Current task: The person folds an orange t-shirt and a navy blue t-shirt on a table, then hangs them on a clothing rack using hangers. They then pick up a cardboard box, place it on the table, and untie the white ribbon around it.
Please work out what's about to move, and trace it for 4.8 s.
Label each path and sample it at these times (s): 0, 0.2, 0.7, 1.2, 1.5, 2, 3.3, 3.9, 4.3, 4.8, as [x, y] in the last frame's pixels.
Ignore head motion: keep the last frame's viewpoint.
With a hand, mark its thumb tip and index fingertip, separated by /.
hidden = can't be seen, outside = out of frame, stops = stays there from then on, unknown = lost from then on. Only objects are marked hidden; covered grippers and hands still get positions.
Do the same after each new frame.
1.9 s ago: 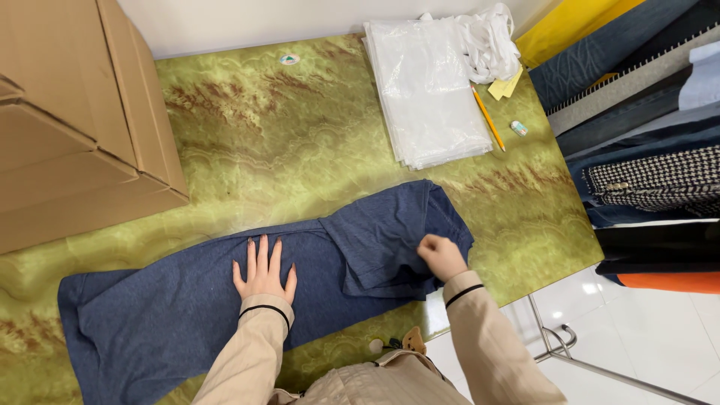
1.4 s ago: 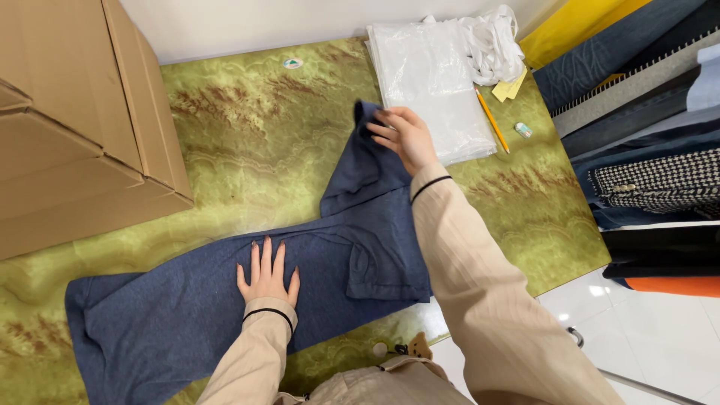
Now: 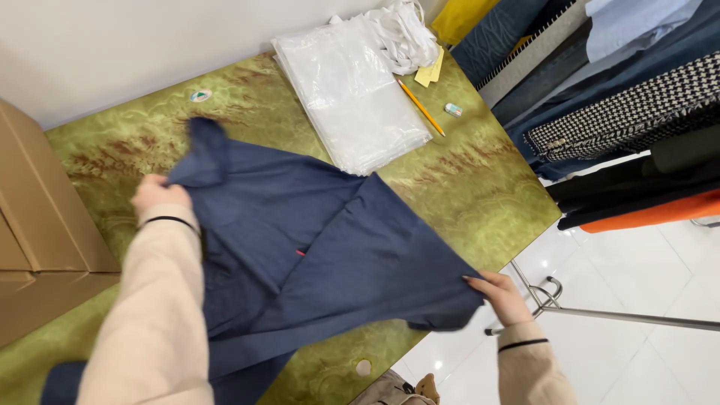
navy blue t-shirt: [298, 264] [298, 274] [304, 276] [306, 286] [302, 296] [316, 361] [309, 314] [287, 298] [277, 275] [293, 275]
left hand: [169, 190]/[168, 183] [124, 203]/[126, 188] [190, 235]/[155, 223] [220, 380]/[218, 341] [216, 374]/[206, 371] outside outside [329, 245]/[323, 231] [364, 192]/[367, 192] [360, 192]/[360, 196]
right hand: [463, 280]/[459, 276] [505, 284]/[501, 283] [482, 260]/[493, 249] [321, 355]/[313, 324] [308, 347]/[311, 338] outside [383, 312]/[380, 288] [392, 198]/[398, 190] [395, 218]/[395, 215] [408, 218]/[408, 208]

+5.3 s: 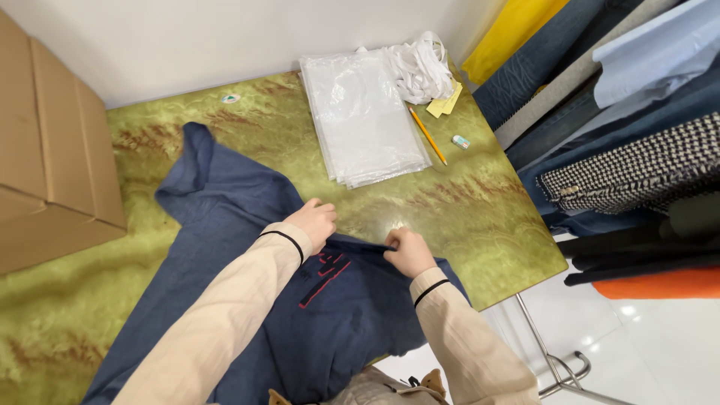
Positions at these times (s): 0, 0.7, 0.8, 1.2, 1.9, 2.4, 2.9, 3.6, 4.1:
navy blue t-shirt: [264, 295] [288, 391] outside outside outside outside outside outside [693, 369]
left hand: [327, 235]/[330, 232] [329, 320]/[336, 304] [355, 337]/[359, 327] [509, 383]/[506, 376] outside outside outside outside outside
right hand: [386, 256]/[387, 247] [484, 344]/[488, 347] [518, 368]/[522, 374] outside outside outside outside outside outside

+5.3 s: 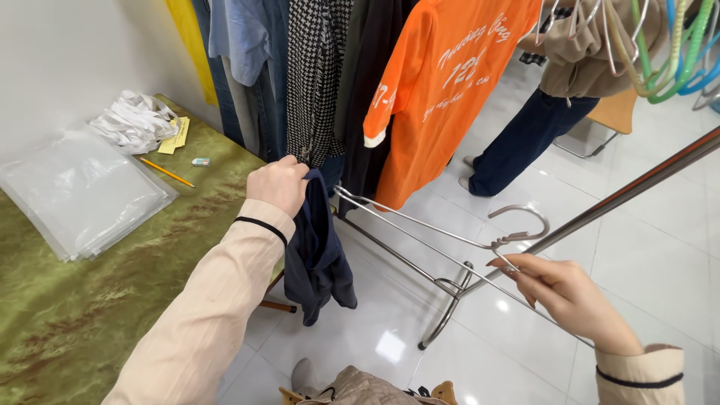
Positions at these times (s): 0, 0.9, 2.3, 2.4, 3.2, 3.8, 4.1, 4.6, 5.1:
navy blue t-shirt: [315, 253] [332, 249] [330, 242] [331, 240] [319, 264] [344, 258] [352, 254] [340, 258] [358, 266]
silver metal hanger: [478, 256] [416, 221] [347, 192] [344, 191] [288, 214] [329, 214] [347, 214] [356, 224] [398, 212]
left hand: [300, 177]/[298, 183] [352, 179]/[345, 186] [351, 189]/[349, 178] [346, 184]/[344, 173] [289, 213]/[285, 211] [327, 215]/[319, 222] [346, 213]/[343, 220] [352, 221]/[349, 215] [266, 214]/[262, 196]
right hand: [519, 275]/[494, 264] [454, 228]/[432, 218] [423, 225]/[419, 225] [394, 247]/[391, 250] [439, 207]/[437, 215] [412, 204]/[413, 217] [365, 234]/[375, 255] [401, 229]/[404, 231] [457, 218]/[467, 235]

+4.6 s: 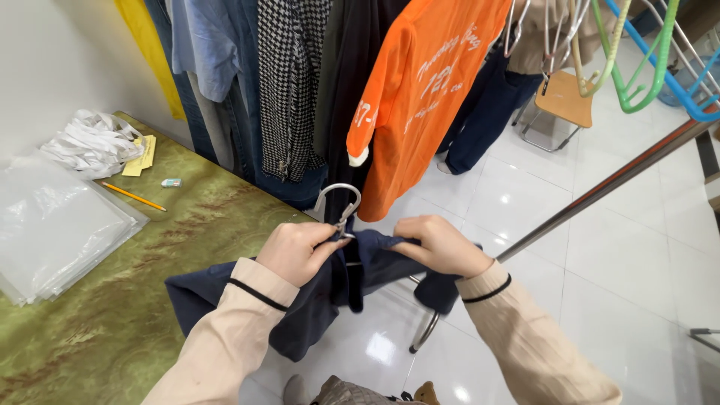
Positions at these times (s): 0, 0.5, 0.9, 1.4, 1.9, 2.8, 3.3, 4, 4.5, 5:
navy blue t-shirt: [332, 281] [351, 288] [357, 282] [362, 276] [363, 286] [350, 295] [316, 292] [311, 245] [354, 235] [435, 209]
silver metal hanger: [345, 242] [385, 227] [408, 223] [392, 229] [389, 233] [372, 240] [297, 230] [281, 250] [348, 239] [412, 175]
bunch of empty wire hangers: [540, 28] [540, 28] [540, 28] [540, 28] [540, 28] [540, 28] [540, 28] [540, 28] outside outside
left hand: [342, 242]/[338, 236] [250, 240]/[245, 221] [220, 239]/[215, 230] [297, 234]/[288, 236] [289, 227]/[279, 236] [297, 210]/[284, 176] [316, 228]/[308, 254] [290, 264]/[274, 271] [351, 264]/[342, 259] [412, 201]/[398, 205]
right hand: [393, 246]/[395, 249] [447, 231]/[458, 248] [465, 230]/[478, 249] [452, 236]/[465, 252] [468, 246]/[460, 257] [379, 244]/[387, 268] [302, 248]/[293, 253] [389, 201]/[376, 195] [501, 27]/outside [523, 47]/[535, 13]

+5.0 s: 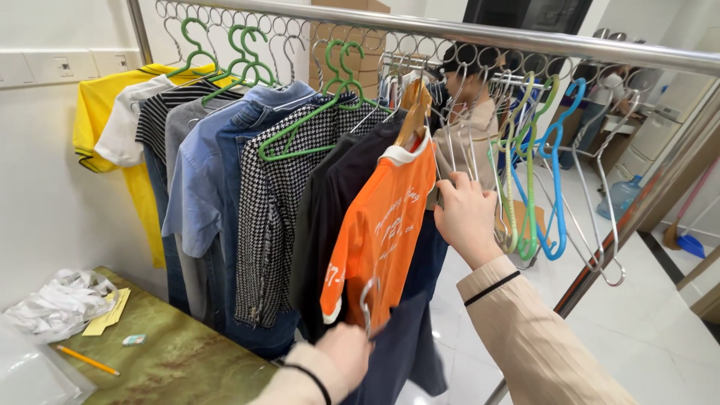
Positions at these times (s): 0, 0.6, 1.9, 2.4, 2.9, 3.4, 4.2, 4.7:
navy blue t-shirt: [394, 354] [367, 267] [399, 267] [391, 256] [376, 330] stops
silver metal hanger: [367, 321] [395, 139] [438, 97] [433, 121] hidden hidden hidden hidden
left hand: [370, 347]/[359, 352] [392, 162]/[386, 165] [440, 107]/[437, 114] [434, 142]/[413, 140] [259, 383]/[249, 380] outside unknown
right hand: [440, 210]/[441, 188] [466, 199]/[456, 192] [459, 205]/[448, 198] [446, 228]/[452, 215] [335, 339]/[343, 308] outside unknown

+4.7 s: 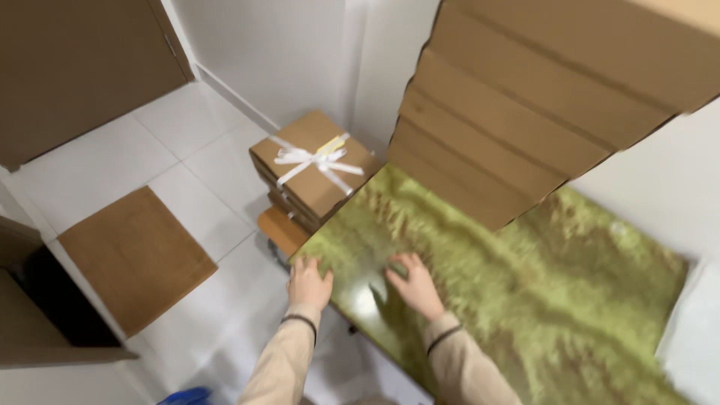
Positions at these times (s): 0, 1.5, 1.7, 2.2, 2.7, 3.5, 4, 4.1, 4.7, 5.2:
cardboard box with white ribbon and yellow tag: [315, 161] [315, 161] [318, 156] [316, 155] [314, 154] [274, 132] [307, 177] [326, 192] [435, 310] [520, 339]
left hand: [330, 272]/[319, 264] [278, 136]/[266, 126] [285, 125]/[272, 125] [293, 120]/[284, 130] [289, 117]/[282, 126] [227, 89]/[229, 102] [269, 130]/[270, 139] [283, 137]/[283, 148] [396, 243]/[380, 245] [479, 281]/[458, 273]
right hand: [388, 273]/[390, 261] [343, 176]/[364, 193] [338, 150]/[354, 174] [336, 135]/[349, 162] [335, 138]/[345, 161] [296, 121]/[312, 131] [323, 180]/[339, 192] [342, 209]/[355, 219] [505, 378]/[508, 377] [632, 394]/[626, 398]

